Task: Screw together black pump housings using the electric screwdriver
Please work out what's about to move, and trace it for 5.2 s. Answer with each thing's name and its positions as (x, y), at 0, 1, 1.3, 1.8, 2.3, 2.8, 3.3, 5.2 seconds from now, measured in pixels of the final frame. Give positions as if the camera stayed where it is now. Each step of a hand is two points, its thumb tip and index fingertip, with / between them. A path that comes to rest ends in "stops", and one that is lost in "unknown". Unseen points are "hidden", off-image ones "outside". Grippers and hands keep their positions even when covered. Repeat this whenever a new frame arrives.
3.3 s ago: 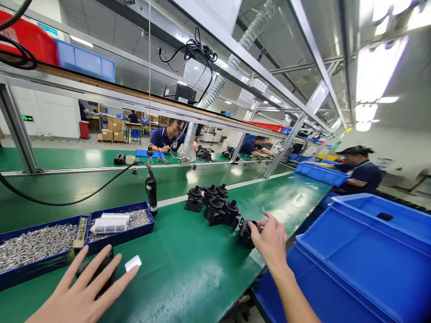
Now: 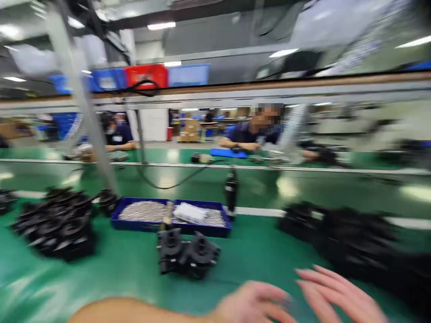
black pump housing: hidden (360, 257) (322, 260) (256, 297) (252, 286) (253, 288) (253, 288) hidden

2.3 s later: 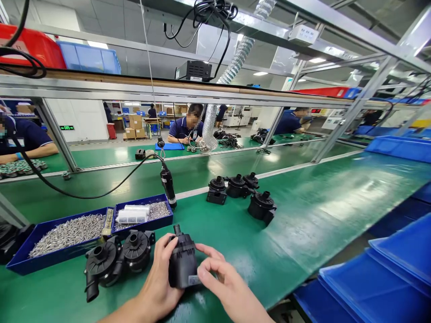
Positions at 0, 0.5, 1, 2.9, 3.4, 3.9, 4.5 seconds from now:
black pump housing: (183, 261) (183, 262) (183, 262) hidden hidden (410, 146) hidden

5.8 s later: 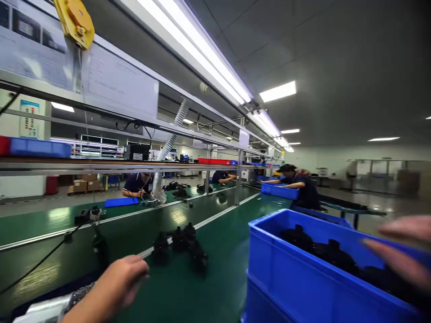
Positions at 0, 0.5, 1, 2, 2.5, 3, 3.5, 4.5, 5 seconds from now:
sheet of sticker labels: (44, 310) (33, 316) (51, 295) (45, 294) (37, 298) (41, 295) (49, 295) (54, 295) (42, 308)
left hand: (145, 277)/(143, 288) (30, 314)/(46, 297) unknown

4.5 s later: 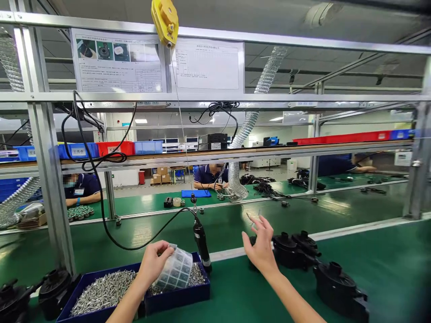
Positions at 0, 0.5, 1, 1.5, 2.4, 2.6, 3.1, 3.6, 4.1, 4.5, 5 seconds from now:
black pump housing: (256, 252) (260, 255) outside outside outside outside outside outside outside outside outside
black pump housing: (338, 290) (338, 290) (338, 290) (338, 290) (338, 290) (338, 290) (338, 290) (338, 290) (308, 290) outside outside
sheet of sticker labels: (175, 268) (170, 277) stops
left hand: (173, 247)/(171, 252) (171, 251)/(179, 250) outside/(215, 301) outside/(213, 309) outside/(222, 319) outside/(223, 319) outside/(224, 319) outside outside outside outside
right hand: (243, 230)/(246, 218) (248, 224)/(256, 215) (249, 292)/(253, 257) (256, 313)/(266, 275) outside/(244, 286) outside/(244, 288) outside/(245, 304) (280, 282)/(302, 261) (297, 267)/(311, 248) (240, 320)/(241, 273) outside/(244, 320)

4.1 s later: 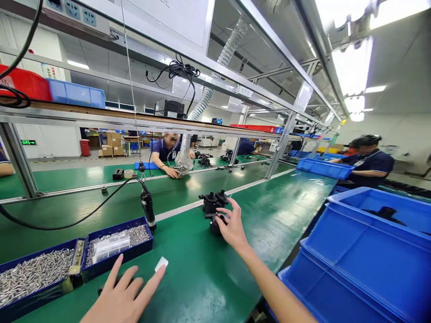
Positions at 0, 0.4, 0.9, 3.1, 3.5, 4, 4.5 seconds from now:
black pump housing: (129, 305) (97, 300) stops
black pump housing: (219, 224) (175, 298) (164, 285) (131, 278) stops
black pump housing: (211, 204) (211, 204) (211, 204) (195, 248) (175, 289) (172, 284) (172, 284)
left hand: (160, 314)/(169, 270) (189, 320)/(178, 297) (177, 304)/(160, 269) (170, 286)/(183, 270) (169, 302)/(168, 269) (168, 294)/(166, 263) (164, 295)/(168, 264)
right hand: (216, 213)/(226, 199) (173, 258)/(180, 224) (174, 288)/(177, 255) (196, 227)/(198, 205) (187, 261)/(186, 264) (181, 287)/(182, 300) (182, 290)/(180, 301)

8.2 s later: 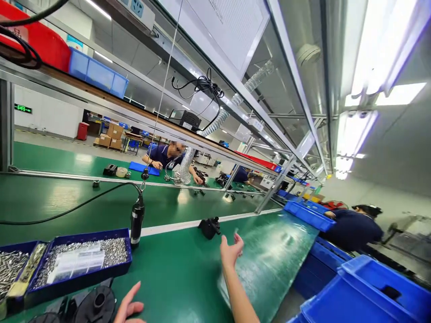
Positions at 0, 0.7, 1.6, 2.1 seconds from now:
black pump housing: (209, 228) (170, 271) (148, 310) (148, 308)
right hand: (219, 232)/(224, 231) (167, 278)/(190, 243) outside outside

